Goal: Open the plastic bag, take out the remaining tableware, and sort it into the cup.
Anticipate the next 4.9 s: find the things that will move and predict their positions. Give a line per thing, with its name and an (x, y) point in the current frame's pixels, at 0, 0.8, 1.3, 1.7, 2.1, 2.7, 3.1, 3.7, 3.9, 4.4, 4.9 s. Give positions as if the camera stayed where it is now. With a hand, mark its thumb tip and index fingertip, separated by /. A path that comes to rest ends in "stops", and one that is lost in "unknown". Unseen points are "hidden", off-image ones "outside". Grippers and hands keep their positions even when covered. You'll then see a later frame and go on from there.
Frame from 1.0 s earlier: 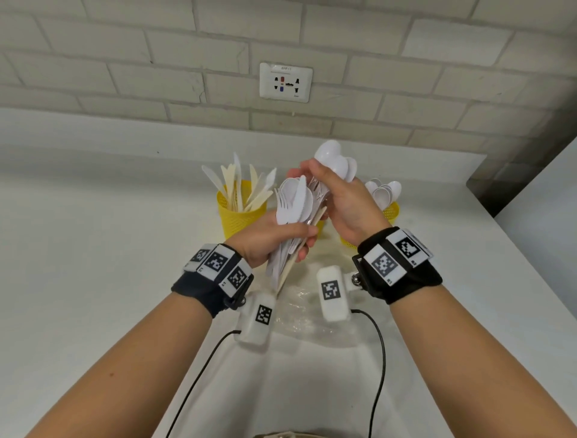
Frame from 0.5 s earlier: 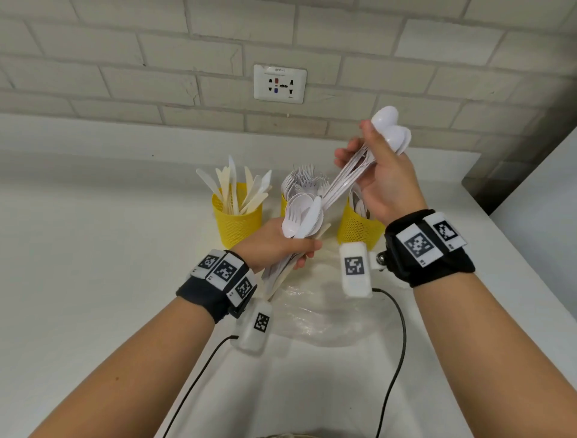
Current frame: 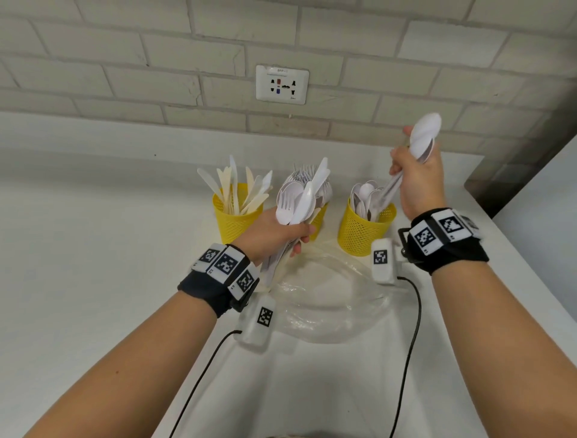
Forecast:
first bunch of white plastic spoons: (407, 164) (387, 194) hidden hidden hidden hidden hidden hidden hidden hidden hidden
second bunch of white plastic spoons: (290, 217) (290, 215) (291, 214) (295, 214) (306, 212) (330, 185) (389, 148) (375, 187) (428, 161) (394, 187) hidden
white plastic fork: (282, 228) (283, 228) (284, 227) (287, 225) (294, 228) (298, 229) (292, 228) (293, 226) (287, 223) (288, 212) (286, 212)
bunch of white plastic knives: (299, 212) (301, 213) (300, 208) (302, 219) (309, 221) (306, 226) (309, 208) (308, 204) (299, 197) (298, 184) (296, 184)
left hand: (313, 230)/(306, 230) (315, 232)/(309, 233) (315, 220)/(312, 224) (317, 222)/(318, 223) (327, 230)/(324, 231) (330, 230)/(330, 220) (321, 224)/(319, 225) (324, 218)/(320, 221) (316, 210)/(312, 217) (319, 205)/(307, 212) (320, 206)/(305, 210)
right hand: (395, 151)/(404, 130) (375, 174)/(376, 177) (368, 158)/(369, 154) (304, 201)/(296, 183) (309, 199)/(305, 196) (326, 157)/(334, 160) (402, 114)/(407, 110) (357, 158)/(365, 169) (419, 139)/(430, 130) (372, 177)/(386, 165) (373, 171)/(383, 158)

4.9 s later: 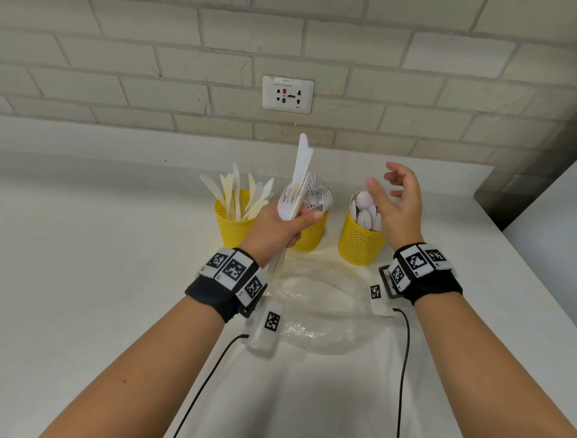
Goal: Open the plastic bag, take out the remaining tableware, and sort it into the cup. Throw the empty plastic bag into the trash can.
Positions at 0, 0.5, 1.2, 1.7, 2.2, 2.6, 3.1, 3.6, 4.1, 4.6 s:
white plastic fork: (284, 219) (290, 219) (292, 213) (337, 156) (307, 199) hidden hidden hidden hidden hidden
bunch of white plastic knives: (294, 191) (303, 189) (303, 186) (249, 162) (185, 90) (242, 182) (243, 199) hidden hidden hidden
clear plastic bag: (325, 305) (325, 305) (325, 305) (325, 305) (325, 305) (325, 305) (325, 305) (325, 305) (292, 305) (275, 271)
left hand: (318, 214)/(303, 218) (325, 214)/(313, 217) (316, 209)/(305, 215) (264, 167)/(263, 184) (213, 102)/(214, 120) (260, 175)/(254, 182) (245, 165)/(254, 179) (244, 167)/(239, 149) (264, 324)/(267, 257) (282, 251)/(282, 239)
right hand: (372, 180)/(383, 167) (324, 179)/(325, 161) (293, 193)/(300, 185) (363, 118)/(371, 124) (306, 197)/(312, 198) (297, 193)/(308, 171) (302, 192)/(298, 184) (295, 190)/(299, 176) (335, 340)/(323, 265) (289, 265)/(310, 238)

